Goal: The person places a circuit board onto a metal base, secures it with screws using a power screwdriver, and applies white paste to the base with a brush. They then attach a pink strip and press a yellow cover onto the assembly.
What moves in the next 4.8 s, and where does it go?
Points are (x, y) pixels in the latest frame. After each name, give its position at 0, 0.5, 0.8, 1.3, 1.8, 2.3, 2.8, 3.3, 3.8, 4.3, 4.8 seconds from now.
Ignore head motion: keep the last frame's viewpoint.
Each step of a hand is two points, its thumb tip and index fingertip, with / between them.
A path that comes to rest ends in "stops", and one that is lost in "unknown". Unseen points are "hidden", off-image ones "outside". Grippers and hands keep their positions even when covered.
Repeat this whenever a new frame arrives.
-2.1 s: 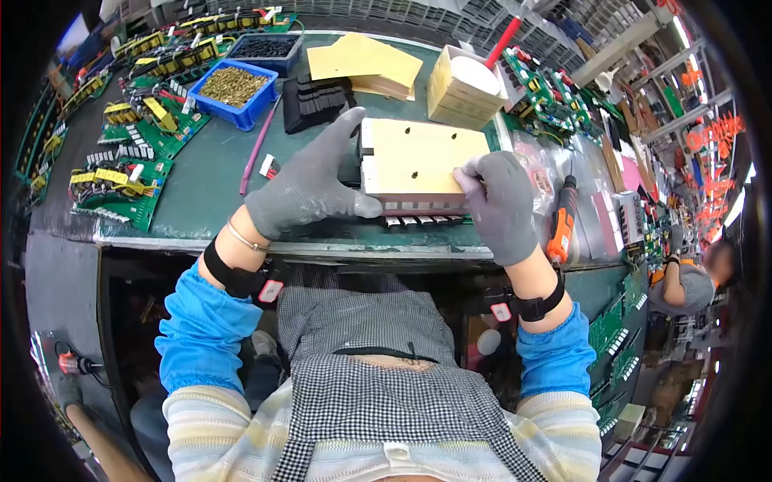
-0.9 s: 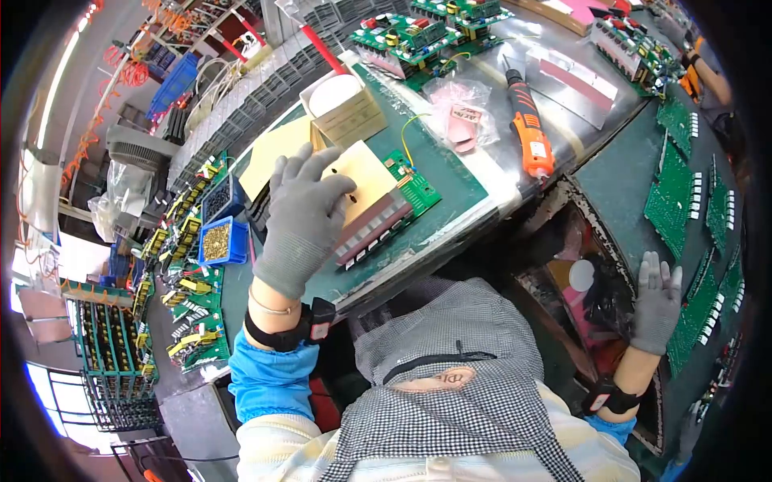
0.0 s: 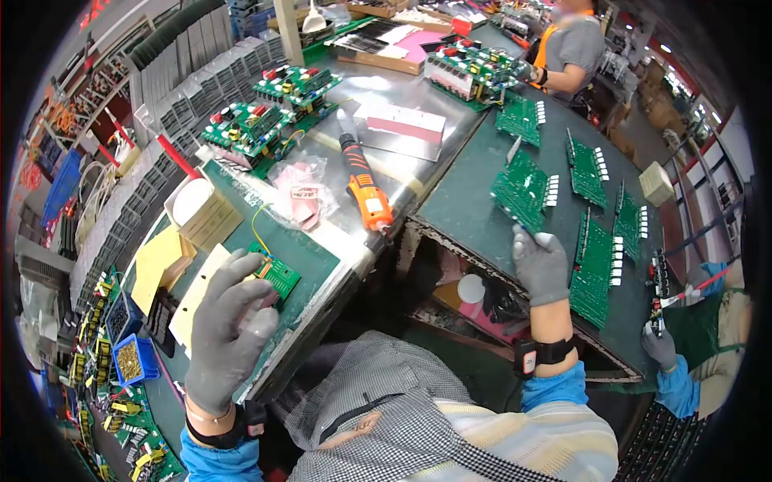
green circuit board with red capacitors: (523, 190) (442, 135) (191, 210) (224, 216) (170, 282) (163, 288) (155, 309) (158, 308) (148, 305) (166, 303) (210, 308)
left hand: (271, 317)/(265, 291) (374, 249)/(396, 247) (178, 316)/(224, 236) (174, 343)/(215, 293) (127, 369)/(111, 322) (205, 375)/(145, 315) (213, 376)/(154, 320) (209, 382)/(156, 320) (217, 349)/(163, 290) (220, 349)/(167, 289) (222, 346)/(186, 291)
right hand: (540, 236)/(527, 225) (455, 247)/(451, 204) (323, 279)/(292, 198) (368, 218)/(351, 210) (243, 269)/(174, 218) (243, 262)/(182, 235) (238, 283)/(181, 254) (237, 273)/(185, 258) (242, 300)/(187, 256) (251, 306)/(191, 254) (212, 325)/(143, 278)

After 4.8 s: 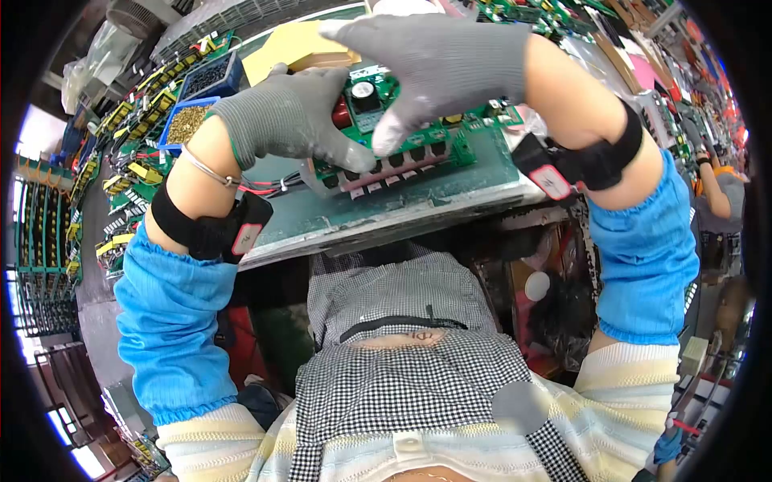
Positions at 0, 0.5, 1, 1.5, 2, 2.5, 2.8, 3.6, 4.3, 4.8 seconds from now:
green circuit board with red capacitors: (384, 118) (371, 118) (371, 118) (373, 118) (364, 130) (357, 135) (355, 138) (345, 148) (354, 137) (343, 143)
red and black cable with white connector: (265, 188) (265, 188) (279, 181) (281, 156) (282, 156) (285, 173) (310, 140) (311, 134) (312, 127) (308, 136)
left hand: (360, 168)/(350, 83) (349, 152)/(314, 83) (225, 201)/(230, 195) (229, 154)/(245, 142) (239, 141)/(277, 147) (270, 168)/(269, 187) (301, 124)/(290, 140) (322, 105)/(306, 127) (309, 111)/(304, 98) (305, 138)/(304, 122)
right hand: (384, 138)/(327, 26) (389, 163)/(315, 61) (389, 166)/(314, 84) (388, 163)/(318, 87) (395, 166)/(325, 87) (395, 166)/(333, 91) (394, 163)/(336, 94) (392, 166)/(354, 102) (388, 167)/(341, 78) (379, 155)/(347, 85)

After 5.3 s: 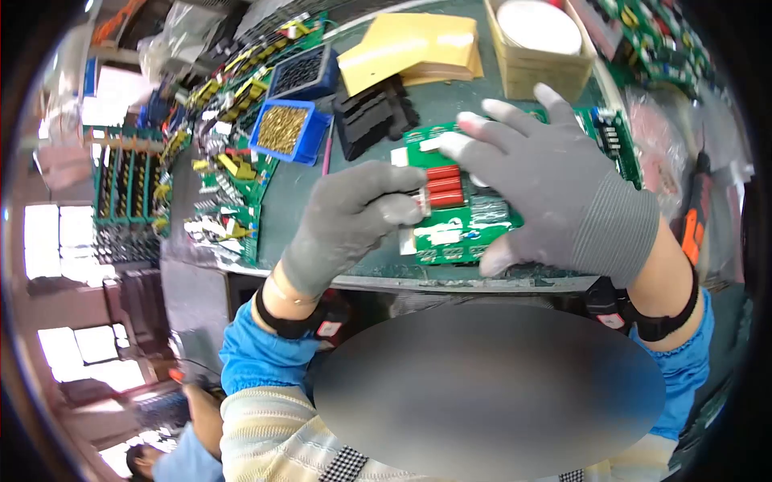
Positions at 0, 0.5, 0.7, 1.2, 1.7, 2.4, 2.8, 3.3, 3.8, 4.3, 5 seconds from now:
green circuit board with red capacitors: (480, 202) (492, 186) (489, 186) (494, 186) (488, 185) (516, 172) stops
orange and black power screwdriver: (696, 217) (696, 217) (696, 217) (696, 217) (696, 217) (696, 217) (685, 242) (728, 279) hidden outside outside
red and black cable with white connector: (420, 199) (395, 203) (407, 199) (424, 192) (425, 195) (396, 203) stops
left hand: (413, 208)/(417, 188) (371, 218)/(372, 185) (382, 210)/(382, 192) (396, 220)/(392, 214) (402, 232)/(393, 186) (284, 141)/(274, 130) (289, 132)/(288, 120) (265, 121)/(273, 120) (350, 272)/(344, 262) (369, 298)/(368, 288) (338, 271)/(370, 266)
right hand: (493, 255)/(454, 138) (485, 275)/(442, 145) (485, 274)/(440, 146) (486, 274)/(439, 149) (484, 280)/(439, 150) (699, 225)/(715, 148) (701, 219)/(697, 197) unknown

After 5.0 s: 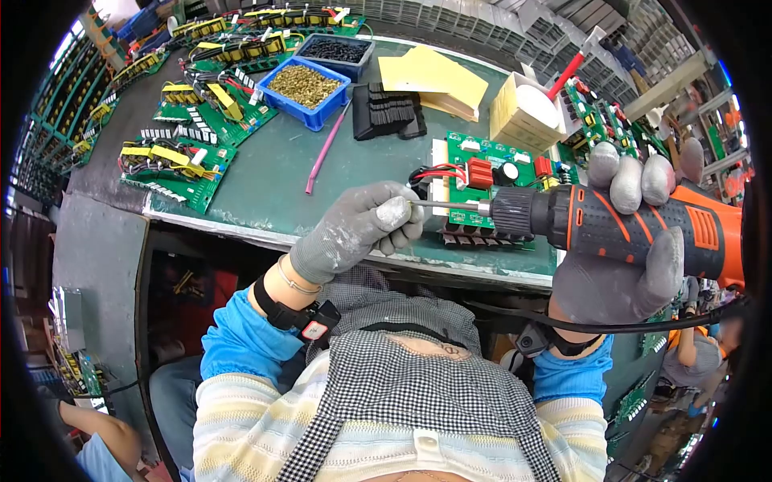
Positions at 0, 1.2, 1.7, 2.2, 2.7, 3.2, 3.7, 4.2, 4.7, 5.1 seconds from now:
orange and black power screwdriver: (627, 225) (641, 194) (651, 208) (642, 208) (643, 217) (649, 225) (647, 220) (627, 159) (606, 102) (583, 59)
black plastic cover piece: hidden hidden hidden (350, 147) (345, 192) (337, 181) (421, 188) stops
small bunch of black plastic pieces: hidden hidden (373, 106) (368, 113) (352, 139) stops
left hand: (409, 201)/(414, 213) (368, 162)/(371, 156) (374, 139)/(361, 104) (348, 168)/(345, 145) (339, 170)/(322, 161) (354, 160)/(334, 166) (427, 141)/(418, 162) stops
right hand: (669, 247)/(673, 133) (683, 195)/(665, 131) (681, 212)/(672, 151) (675, 214)/(667, 149) (678, 225)/(671, 155) (679, 232)/(674, 161) (691, 231)/(688, 159) (672, 164)/(661, 97) (577, 90)/(601, 46) (540, 57)/(542, 7)

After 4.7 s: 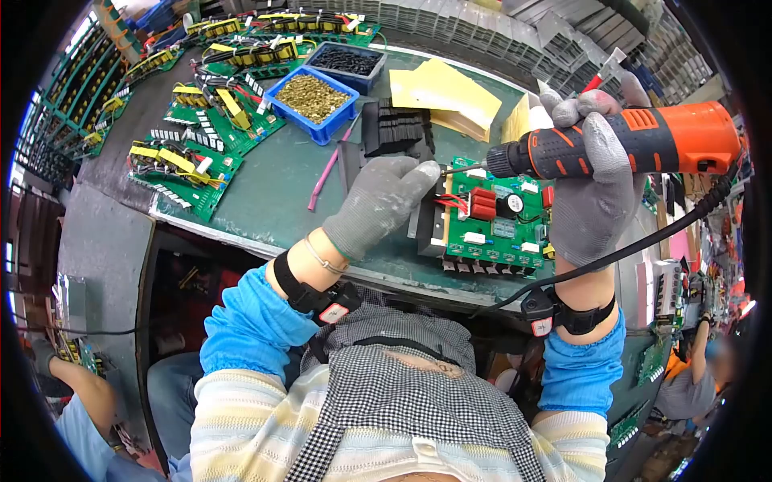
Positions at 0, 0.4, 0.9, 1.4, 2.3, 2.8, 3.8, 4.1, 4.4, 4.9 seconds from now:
orange and black power screwdriver: (621, 145) (601, 98) (521, 52) (625, 85) (655, 174) (648, 169) (626, 209) (621, 195) (574, 112) (572, 105)
left hand: (433, 168)/(419, 188) (431, 167)/(420, 191) (432, 166)/(428, 188) (330, 105)/(394, 128) (438, 199)/(435, 191) (447, 196)/(445, 184) (434, 252)/(449, 166) stops
right hand: (590, 131)/(622, 78) (552, 94)/(559, 32) (496, 35)/(484, 23) (663, 61)/(611, 7) (710, 188)/(681, 83) (688, 163)/(663, 105) (645, 220)/(627, 155) (615, 231)/(590, 78) (553, 142)/(519, 76) (532, 230)/(453, 62)

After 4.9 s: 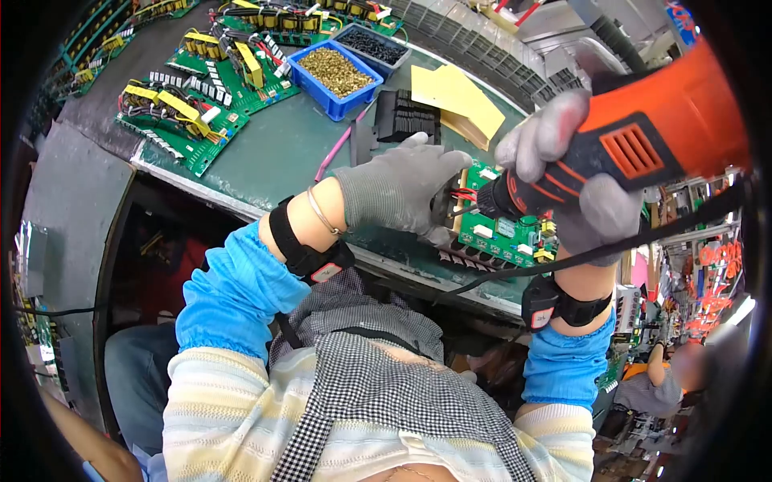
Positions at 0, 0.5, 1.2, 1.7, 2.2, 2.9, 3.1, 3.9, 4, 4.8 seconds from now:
green circuit board with red capacitors: (504, 224) (504, 224) (504, 224) (504, 224) (512, 228) (640, 285) (663, 331) (625, 318) (625, 318) (632, 326)
metal base with yellow cover: (475, 253) (475, 253) (475, 253) (475, 253) (484, 252) (610, 291) (643, 325) (610, 305) (610, 305) (621, 312)
orange and black power screwdriver: (627, 139) (623, 365) (562, 320) (570, 305) stops
red and black cable with white connector: (463, 195) (463, 195) (463, 195) (463, 195) (465, 193) (665, 235) (691, 305) hidden hidden hidden
black plastic cover piece: (442, 202) (443, 189) (443, 189) (443, 189) (443, 189) (665, 220) (695, 296) (648, 283) (648, 285) (655, 296)
left hand: (442, 236)/(468, 164) (416, 239)/(429, 131) (427, 247)/(435, 202) (414, 242)/(425, 195) (428, 261)/(425, 233) (541, 277)/(545, 208) (506, 257)/(511, 211) (480, 232)/(484, 208) (485, 234)/(487, 210) (499, 228)/(496, 208)
right hand: (615, 202)/(564, 86) (608, 336)/(635, 312) (574, 313)/(574, 302) (520, 299)/(531, 276) (509, 275)/(514, 258) (612, 320)/(624, 306) (634, 349)/(643, 345) (607, 320)/(611, 322) (606, 318)/(608, 322) (621, 328)/(621, 334)

